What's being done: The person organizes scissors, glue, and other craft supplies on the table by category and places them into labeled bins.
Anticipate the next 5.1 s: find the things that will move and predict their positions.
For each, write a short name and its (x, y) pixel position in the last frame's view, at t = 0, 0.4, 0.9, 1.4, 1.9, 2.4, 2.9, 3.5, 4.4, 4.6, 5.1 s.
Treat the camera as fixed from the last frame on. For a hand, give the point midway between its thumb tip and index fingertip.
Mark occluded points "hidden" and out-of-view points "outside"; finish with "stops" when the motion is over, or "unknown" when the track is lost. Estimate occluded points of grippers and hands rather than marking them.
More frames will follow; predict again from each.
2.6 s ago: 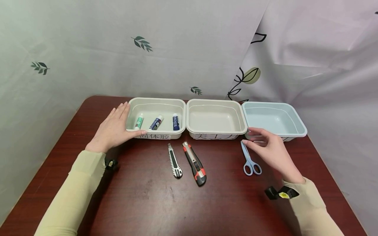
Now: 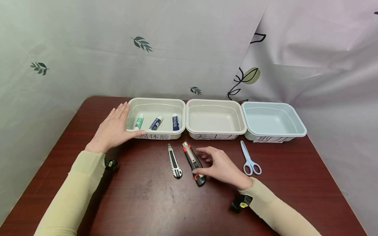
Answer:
red and black utility knife: (194, 163) (194, 163) (194, 161) (196, 155) (197, 154) (197, 154) (197, 154) (200, 149) (213, 133) (219, 125) (225, 109)
right hand: (192, 162) (188, 163) (191, 161) (198, 157) (196, 157) (196, 157) (197, 157) (201, 153) (213, 137) (219, 129) (225, 112)

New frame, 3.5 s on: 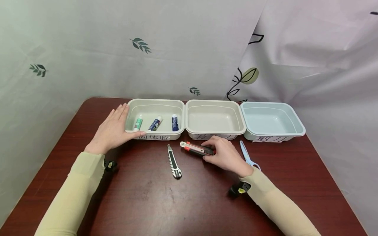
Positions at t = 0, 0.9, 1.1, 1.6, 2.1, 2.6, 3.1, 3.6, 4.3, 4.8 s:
red and black utility knife: (200, 149) (213, 134) (219, 125) (223, 109) (219, 101) (215, 107) (212, 119) (212, 125) stops
right hand: (200, 153) (212, 137) (218, 129) (224, 112) (222, 105) (216, 110) (212, 121) (211, 119) (211, 103) (208, 105)

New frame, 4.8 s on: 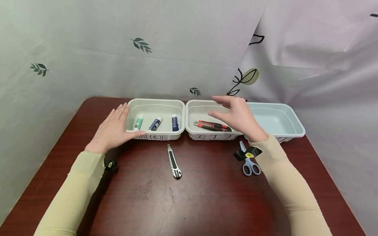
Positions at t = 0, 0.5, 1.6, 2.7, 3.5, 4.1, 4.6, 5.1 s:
right hand: (208, 105) (200, 112) (182, 131) (171, 159) (168, 165) (165, 165) (172, 161) (179, 160)

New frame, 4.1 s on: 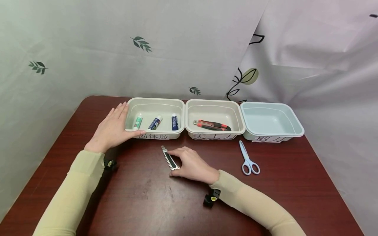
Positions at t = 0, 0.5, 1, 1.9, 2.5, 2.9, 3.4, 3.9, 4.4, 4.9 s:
white and black utility knife: (171, 161) (174, 158) (178, 155) (181, 155) (181, 155) (181, 155) (184, 153) (188, 147) (195, 137) (204, 129)
right hand: (165, 164) (171, 160) (179, 159) (183, 158) (183, 158) (183, 158) (185, 156) (190, 150) (198, 140) (206, 133)

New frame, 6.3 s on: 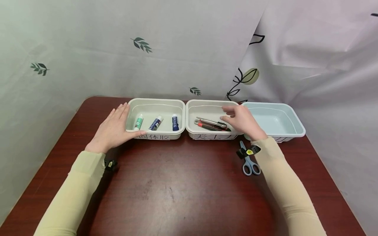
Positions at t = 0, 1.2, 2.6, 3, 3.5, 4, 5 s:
right hand: (220, 113) (238, 118) (251, 137) (248, 145) (245, 156) (244, 163) (250, 166)

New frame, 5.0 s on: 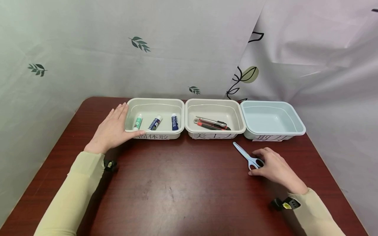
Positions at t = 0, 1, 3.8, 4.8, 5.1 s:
light blue scissors: (250, 159) (250, 159) (268, 125) (279, 103) (278, 105)
right hand: (250, 165) (252, 166) (270, 132) (280, 109) (279, 110)

